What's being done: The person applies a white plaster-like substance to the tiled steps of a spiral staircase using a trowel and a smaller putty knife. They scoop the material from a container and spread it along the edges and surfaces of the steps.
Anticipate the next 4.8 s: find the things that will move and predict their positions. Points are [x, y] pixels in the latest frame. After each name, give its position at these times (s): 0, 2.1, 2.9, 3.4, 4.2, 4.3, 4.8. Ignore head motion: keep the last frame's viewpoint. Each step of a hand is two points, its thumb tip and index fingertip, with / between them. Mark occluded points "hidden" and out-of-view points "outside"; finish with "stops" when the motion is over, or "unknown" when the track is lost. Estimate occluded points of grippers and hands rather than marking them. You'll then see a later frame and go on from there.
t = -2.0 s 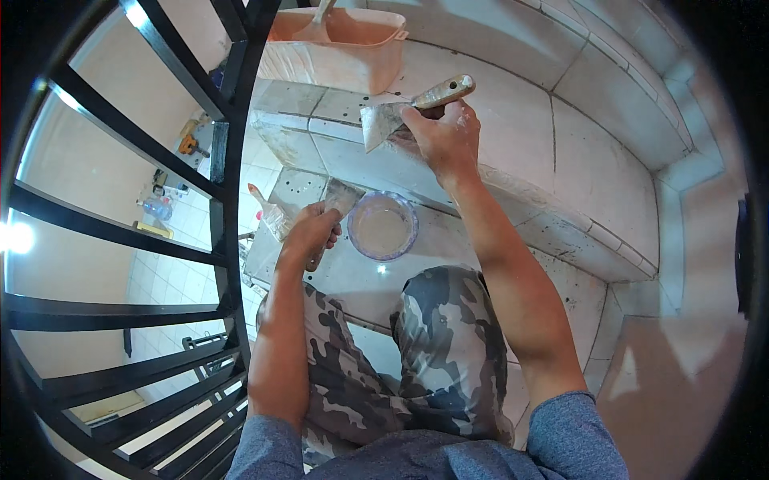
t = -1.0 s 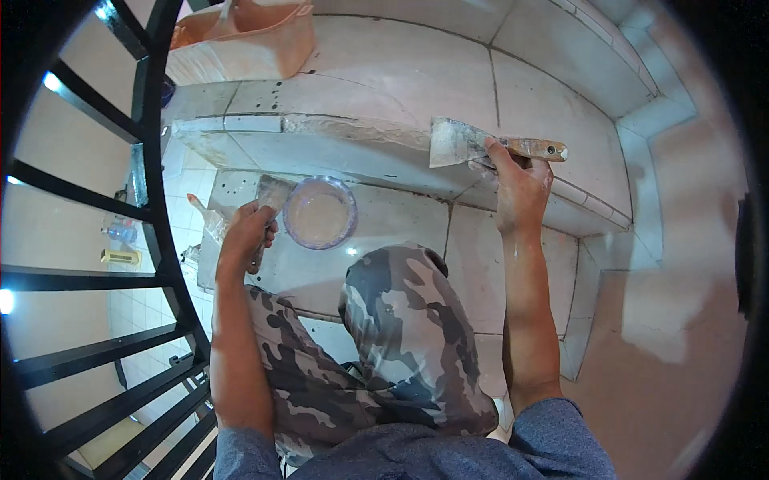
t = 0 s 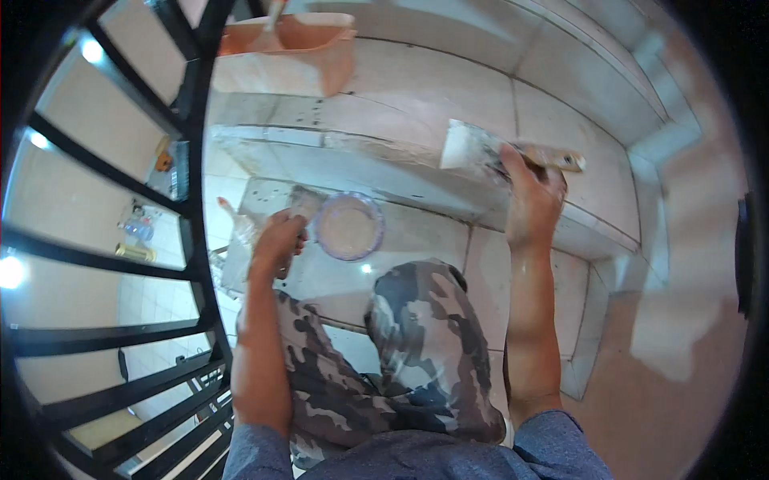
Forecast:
wide putty knife with light wooden handle: [505, 152] [599, 201] [612, 177] [583, 169] [578, 168] [559, 164] [573, 245]
right hand: [508, 149]/[514, 149] [608, 196]/[607, 200] [606, 169]/[617, 173] [571, 165]/[579, 175] [568, 160]/[574, 167] [553, 161]/[559, 164] [568, 235]/[572, 231]

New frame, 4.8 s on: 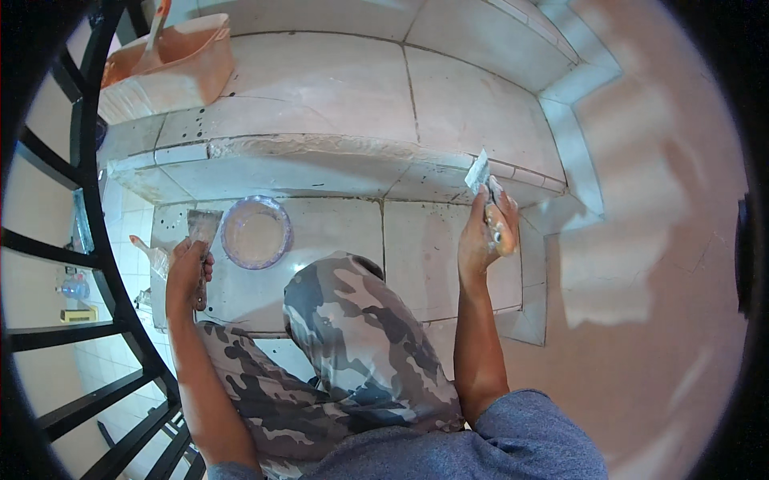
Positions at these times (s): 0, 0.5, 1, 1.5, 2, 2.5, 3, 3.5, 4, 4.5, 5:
wide putty knife with light wooden handle: [491, 202] [460, 208] [443, 207] [447, 212] [465, 156] [434, 114] [444, 91] [434, 97] [405, 96] [394, 89] [383, 76]
right hand: [483, 192]/[487, 188] [443, 198]/[454, 185] [430, 196]/[440, 186] [432, 207]/[445, 200] [447, 146]/[465, 159] [408, 106]/[435, 125] [418, 78]/[444, 98] [410, 85]/[435, 104] [383, 81]/[413, 98] [368, 80]/[399, 95] [354, 69]/[383, 82]

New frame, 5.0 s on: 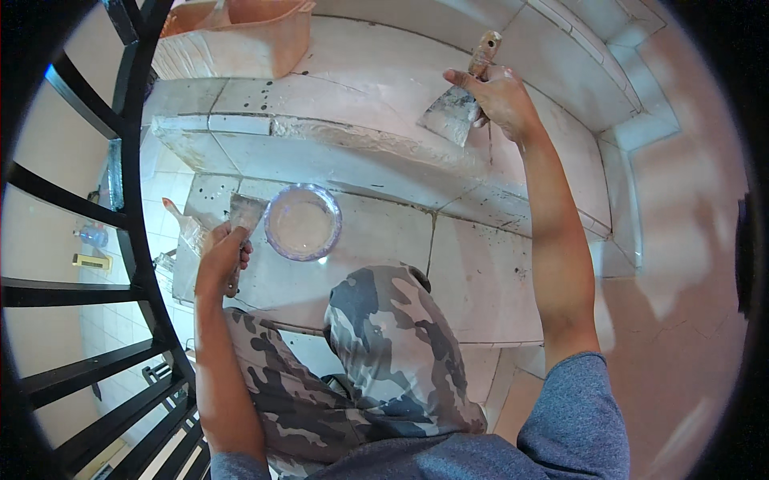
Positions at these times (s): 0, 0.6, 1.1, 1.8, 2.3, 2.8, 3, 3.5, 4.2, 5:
wide putty knife with light wooden handle: [466, 89] [443, 77] [399, 81] [400, 81] [408, 72] [399, 78] [416, 75] [420, 84] [425, 82] [442, 89]
right hand: [440, 75]/[464, 94] [416, 66]/[441, 86] [371, 78]/[398, 93] [374, 72]/[406, 91] [379, 59]/[406, 78] [375, 66]/[404, 85] [390, 58]/[413, 79] [395, 74]/[422, 92] [401, 73]/[425, 90] [418, 78]/[442, 94]

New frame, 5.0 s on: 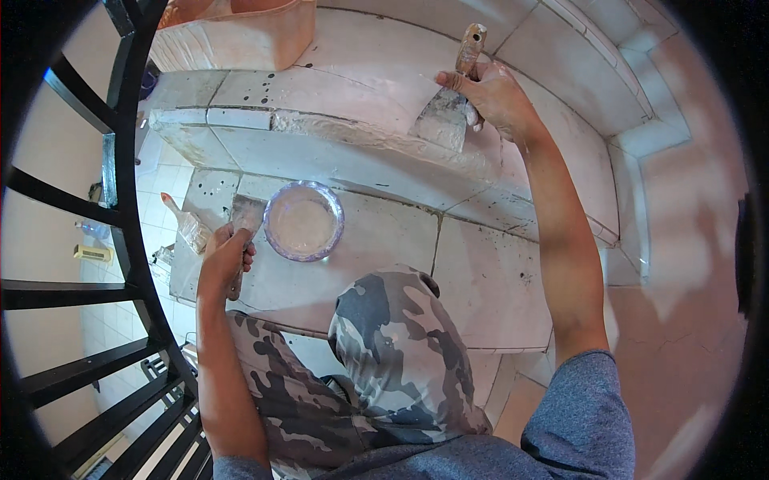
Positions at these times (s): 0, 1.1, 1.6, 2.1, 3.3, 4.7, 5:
wide putty knife with light wooden handle: [457, 88] [494, 103] [503, 106] [495, 105] [569, 176] [586, 201] [524, 202]
small putty knife with dark handle: [242, 240] [239, 240] [241, 239] [239, 234] [233, 230] [460, 247] [444, 239]
left hand: [247, 228]/[249, 239] [245, 231]/[247, 241] [245, 229]/[246, 239] [244, 223]/[245, 233] [236, 220]/[236, 225] [465, 242]/[470, 243] [448, 234]/[452, 239]
right hand: [433, 75]/[455, 93] [476, 87]/[493, 109] [484, 90]/[499, 110] [485, 88]/[491, 103] [569, 162]/[564, 170] [580, 205]/[587, 201] [527, 205]/[534, 197]

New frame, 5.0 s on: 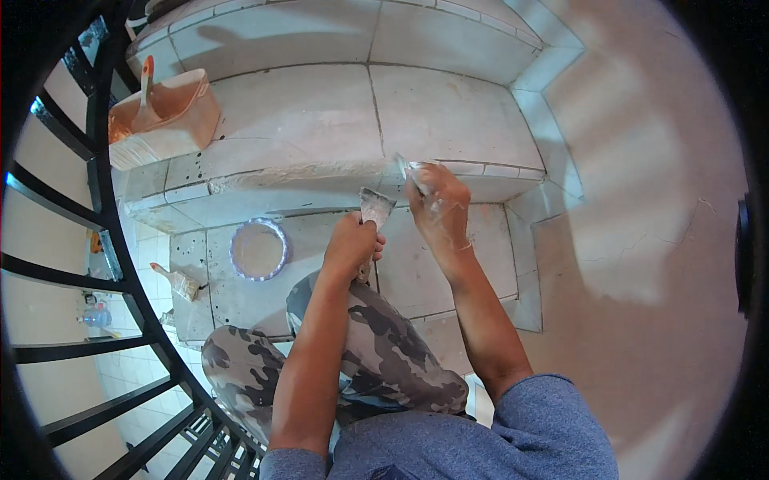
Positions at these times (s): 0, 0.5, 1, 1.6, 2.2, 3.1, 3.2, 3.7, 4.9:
wide putty knife with light wooden handle: [415, 176] [413, 192] [433, 208] [393, 217] [356, 245] [258, 240] [258, 247] [263, 260] [273, 272]
small putty knife with dark handle: [370, 229] [364, 229] [361, 232] [333, 246] [203, 309] [245, 271] [246, 273] [247, 272] [242, 261]
left hand: [371, 224]/[378, 227] [364, 227]/[372, 225] [359, 227]/[368, 224] [324, 240]/[333, 235] [199, 304]/[204, 297] [253, 264]/[254, 276] [254, 263]/[256, 277] [253, 259]/[257, 274] [248, 254]/[248, 267]
right hand: [419, 178]/[422, 169] [413, 187]/[417, 181] [418, 202]/[429, 195] [391, 215]/[401, 209] [349, 242]/[353, 235] [261, 246]/[264, 234] [261, 248]/[263, 238] [268, 256]/[261, 249] [277, 267]/[264, 265]

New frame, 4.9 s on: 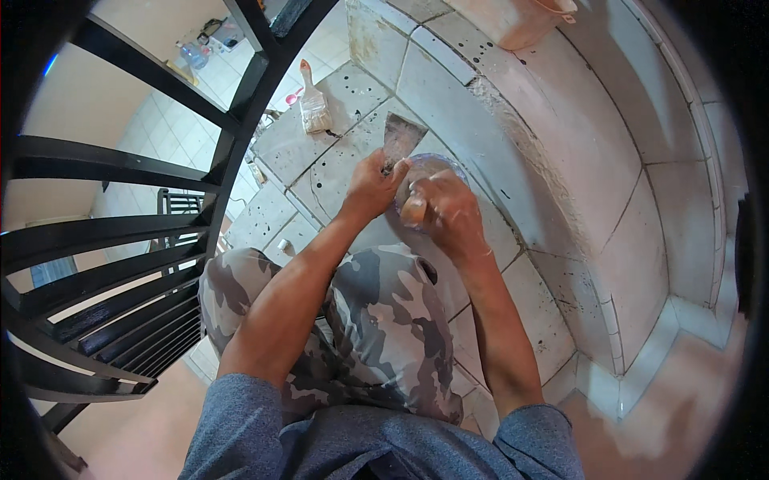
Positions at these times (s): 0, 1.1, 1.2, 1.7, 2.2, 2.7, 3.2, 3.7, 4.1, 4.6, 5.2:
wide putty knife with light wooden handle: [418, 204] [450, 148] [436, 148] [397, 159] [361, 176] [344, 164] [380, 167] [491, 138] hidden hidden hidden
small putty knife with dark handle: [393, 158] [412, 124] [397, 125] [365, 149] [326, 146] [313, 135] [312, 142] [314, 120] [380, 37] hidden hidden
round purple-rimmed plaster container: [433, 190] [431, 160] [420, 161] [392, 160] [372, 168] [361, 155] [370, 172] [392, 173] hidden hidden hidden
left hand: [409, 162]/[390, 168] [420, 136]/[410, 130] [408, 135]/[397, 131] [377, 165]/[373, 160] [344, 155]/[333, 149] [323, 141]/[319, 131] [329, 144]/[322, 148] [334, 135]/[306, 148] [558, 90]/[452, 111] unknown
right hand: [425, 205]/[419, 190] [444, 156]/[444, 144] [427, 151]/[428, 139] [390, 180]/[390, 174] [366, 175]/[374, 170] [354, 171]/[359, 163] [372, 171]/[378, 160] [452, 150]/[485, 136] unknown

